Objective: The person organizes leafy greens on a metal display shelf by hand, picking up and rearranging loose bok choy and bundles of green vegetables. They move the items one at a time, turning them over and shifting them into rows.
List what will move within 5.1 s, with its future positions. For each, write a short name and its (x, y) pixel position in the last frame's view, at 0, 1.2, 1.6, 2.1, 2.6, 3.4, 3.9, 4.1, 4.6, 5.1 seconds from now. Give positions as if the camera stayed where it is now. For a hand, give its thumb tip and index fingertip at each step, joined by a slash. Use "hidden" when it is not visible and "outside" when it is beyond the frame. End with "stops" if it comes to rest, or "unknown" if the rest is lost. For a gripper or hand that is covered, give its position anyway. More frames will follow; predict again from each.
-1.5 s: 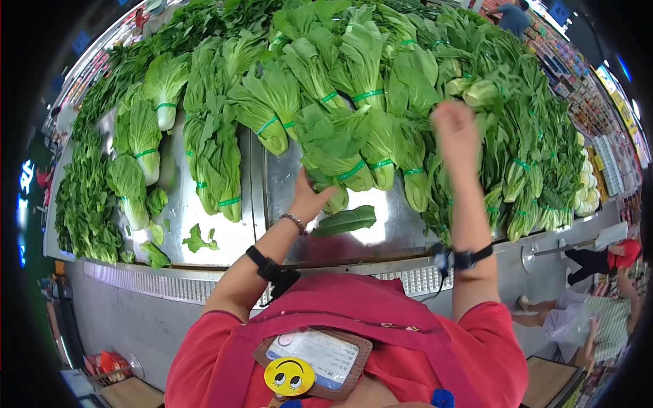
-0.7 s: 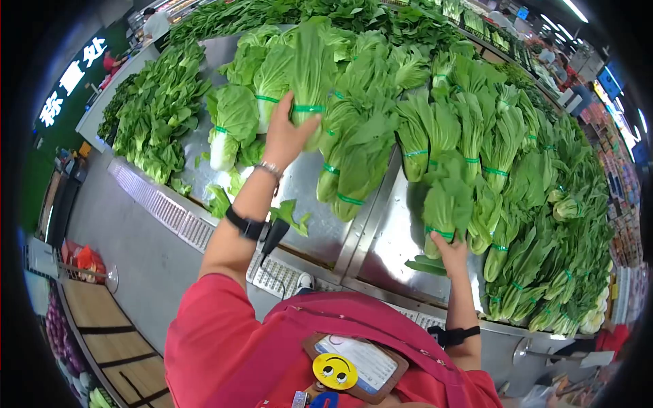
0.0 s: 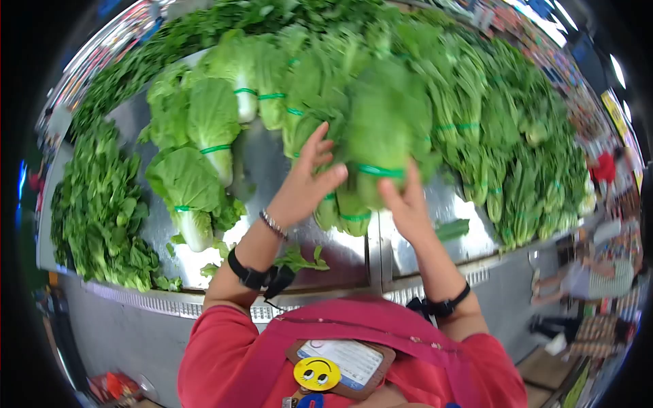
banded bok choy bundle: (380, 135) (271, 126) hidden hidden hidden hidden hidden hidden hidden hidden
banded bok choy bundle: hidden (458, 165) (272, 160) (278, 162) (284, 185) stops
banded bok choy bundle: (444, 107) (444, 107) (444, 107) (442, 105) (393, 142) (405, 132) (405, 146) stops
banded bok choy bundle: (467, 107) (467, 107) (467, 107) (467, 107) (467, 107) (455, 91) (453, 118) stops
banded bok choy bundle: (495, 184) (495, 184) (495, 184) (495, 184) (495, 184) (495, 184) (495, 184) (515, 171) (436, 164) (436, 164)
banded bok choy bundle: hidden hidden (500, 129) (500, 129) (500, 129) (500, 129) (500, 129) (500, 129) (500, 129) (515, 133)
left hand: (340, 165)/(322, 134) (305, 187)/(282, 156) (278, 188)/(247, 171) (289, 183)/(258, 164) (410, 214)/(410, 184) (433, 177)/(434, 146) (431, 180)/(435, 152) (431, 184)/(437, 159) (427, 209)/(435, 187) (432, 194)/(440, 174)
right hand: (382, 178)/(394, 152) (446, 193)/(454, 190) (392, 180)/(407, 156) (437, 144)/(459, 128) (397, 201)/(423, 177) (456, 132)/(484, 113) (488, 179)/(508, 165) (503, 172)/(527, 167) (456, 150)/(488, 136) (499, 156)/(534, 142)

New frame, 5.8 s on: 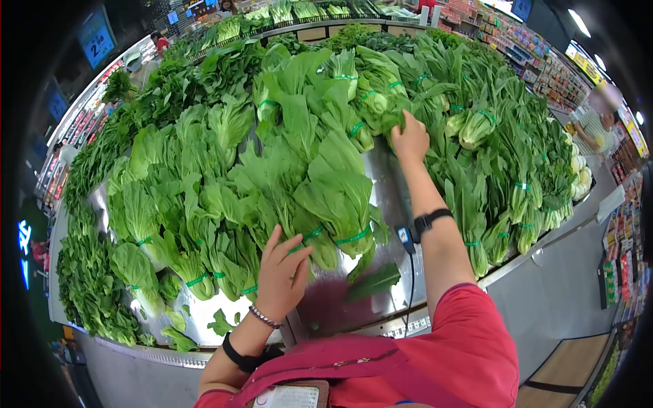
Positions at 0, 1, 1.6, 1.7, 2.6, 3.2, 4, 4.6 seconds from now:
banded bok choy bundle: (391, 118) (390, 136) (400, 194) (400, 194) (411, 198) (324, 233) (240, 307) (240, 307)
banded bok choy bundle: (373, 97) (373, 97) (374, 99) (370, 99) (221, 274) (171, 309) (197, 306) (197, 306)
left hand: (302, 262)/(309, 250) (332, 265)/(337, 246) (380, 258)/(380, 226) (383, 262)/(384, 231) (207, 301)/(209, 272) (188, 330)/(158, 319) (249, 345)/(231, 317) (224, 342)/(211, 329)
right hand: (397, 127)/(406, 111) (390, 149)/(404, 127) (375, 115)/(391, 92) (372, 116)/(382, 92) (405, 216)/(432, 198) (316, 261)/(351, 229) (261, 316)/(266, 286) (361, 94)/(374, 93)

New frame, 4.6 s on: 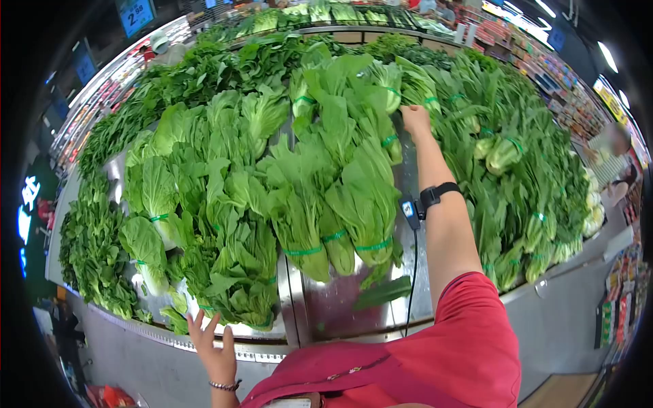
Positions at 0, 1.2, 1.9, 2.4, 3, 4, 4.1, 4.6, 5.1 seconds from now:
banded bok choy bundle: (388, 87) (307, 295) stops
banded bok choy bundle: (420, 90) (420, 90) (420, 90) (417, 94) (337, 275) (421, 299) (424, 310) (421, 314) (348, 293)
banded bok choy bundle: hidden hidden hidden hidden (425, 104) (402, 88) (406, 106) (435, 213) (378, 259)
left hand: (229, 332)/(219, 317) (226, 351)/(222, 339) (248, 345)/(241, 333) (271, 362)/(263, 351) (304, 336)/(304, 325) (389, 329)/(404, 307) (400, 328)/(412, 300) (409, 336)/(435, 310) (353, 294)/(318, 262)
right hand: (398, 105)/(410, 106) (310, 323)/(327, 284) (427, 98)/(437, 82) (406, 117)/(423, 100) (336, 313)/(353, 273) (418, 94)/(414, 100) (421, 117)/(410, 118) (439, 225)/(436, 211) (378, 288)/(389, 261)

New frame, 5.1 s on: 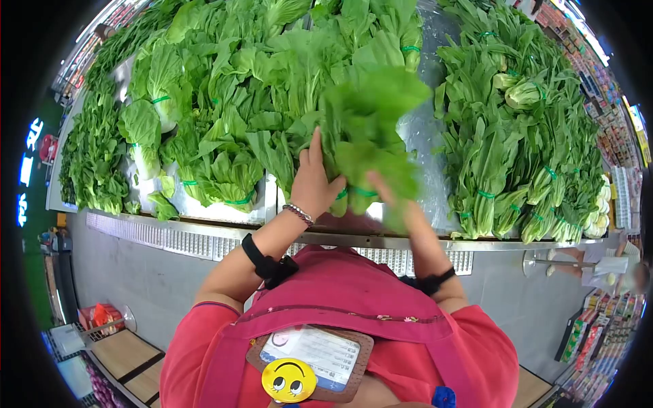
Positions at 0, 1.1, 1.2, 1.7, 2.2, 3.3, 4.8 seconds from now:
banded bok choy bundle: (335, 171) (337, 141) (332, 140) (316, 150) hidden hidden hidden
banded bok choy bundle: (373, 143) (380, 131) (380, 133) (366, 144) (366, 144) (366, 144) hidden
long-leaf lettuce bundle: (505, 80) (505, 80) (505, 80) (505, 80) (505, 80) (505, 80) (500, 30)
long-leaf lettuce bundle: (525, 95) (525, 95) (525, 95) (525, 95) (525, 95) (525, 95) (598, 117)
left hand: (341, 175)/(309, 133) (377, 178)/(375, 139) (379, 183)/(378, 141) (305, 61)/(308, 52) (335, 3)/outside (276, 25)/(286, 16) (502, 42)/(499, 45)
right hand: (369, 176)/(386, 153) (379, 112)/(389, 91) (398, 97)/(407, 80) (396, 39)/(397, 46) (421, 62)/(418, 69) (497, 197)/(497, 195) (602, 137)/(597, 133)

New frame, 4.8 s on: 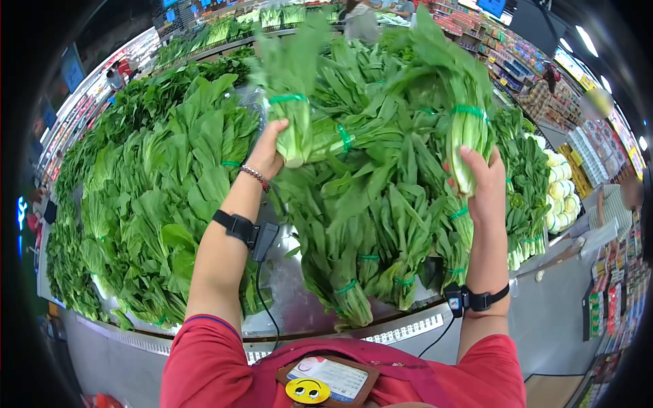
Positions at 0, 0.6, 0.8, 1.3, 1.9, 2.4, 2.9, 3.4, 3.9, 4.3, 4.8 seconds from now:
long-leaf lettuce bundle: (290, 100) (259, 114) (256, 108) (263, 118) stops
long-leaf lettuce bundle: (467, 112) (285, 111) stops
long-leaf lettuce bundle: (349, 137) (349, 137) (292, 174) (430, 117) (472, 138) (467, 190) (453, 210) (446, 214) (469, 203) (494, 182) (439, 121)
long-leaf lettuce bundle: hidden hidden (320, 107) (344, 113) (337, 111) (321, 98) (328, 89) (313, 82) (315, 97) (316, 109) (316, 109)
left hand: (283, 118)/(298, 117) (266, 132)/(251, 125) (270, 132)/(261, 118) (326, 105)/(312, 100) (305, 68)/(299, 52) (339, 118)/(318, 92) (329, 73)/(302, 70) (316, 69)/(295, 68) (352, 116)/(348, 116) (380, 176)/(376, 148) (405, 159)/(400, 98)
right hand: (464, 146)/(466, 140) (280, 151)/(294, 127) (292, 186)/(282, 157) (414, 104)/(424, 76) (499, 139)/(518, 124) (488, 200)/(506, 195) (461, 232)/(481, 215) (447, 235)/(467, 217) (483, 230)/(476, 221) (495, 213)/(513, 206) (472, 169)/(498, 140)

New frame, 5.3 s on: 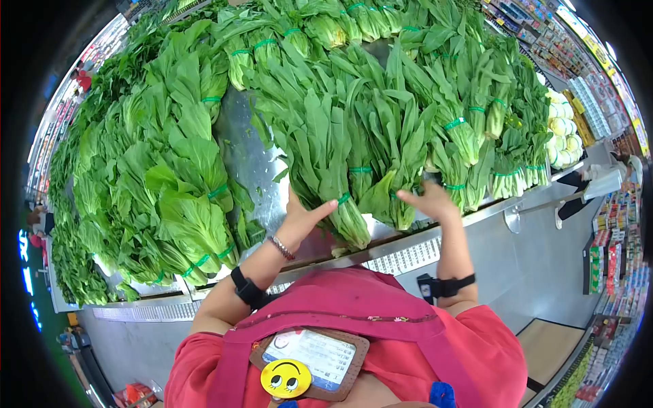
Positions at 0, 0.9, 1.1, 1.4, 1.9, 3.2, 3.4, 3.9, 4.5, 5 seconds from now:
long-leaf lettuce bundle: (332, 192) (273, 212) (274, 213) (271, 214) stops
long-leaf lettuce bundle: (359, 159) (312, 217) stops
long-leaf lettuce bundle: (404, 184) (350, 186) (372, 164) (471, 87) (463, 82) stops
long-leaf lettuce bundle: hidden hidden (299, 133) (299, 133) (300, 136) (234, 86) (242, 83) (231, 82) (228, 91) (228, 91)
long-leaf lettuce bundle: hidden hidden hidden (323, 105) (323, 105) (300, 101) (314, 97) (281, 39) (268, 83) (268, 83)
long-leaf lettuce bundle: hidden hidden hidden (364, 113) (364, 113) (364, 113) (364, 113) (364, 113) (364, 113) (344, 97)
left hand: (335, 203)/(306, 178) (277, 238)/(283, 220) (279, 234)/(284, 215) (274, 234)/(277, 218) (261, 254)/(266, 242) (251, 153)/(240, 136) (277, 126)/(263, 102) (263, 106)/(229, 85) (252, 126)/(228, 97) (254, 232)/(251, 223)
right hand: (400, 192)/(419, 185) (333, 207)/(345, 184) (355, 198)/(360, 188) (459, 77)/(502, 79) (311, 175)/(342, 163) (296, 119)/(313, 88) (318, 127)/(334, 87) (277, 74)/(312, 33) (321, 113)/(337, 85) (359, 115)/(364, 98)

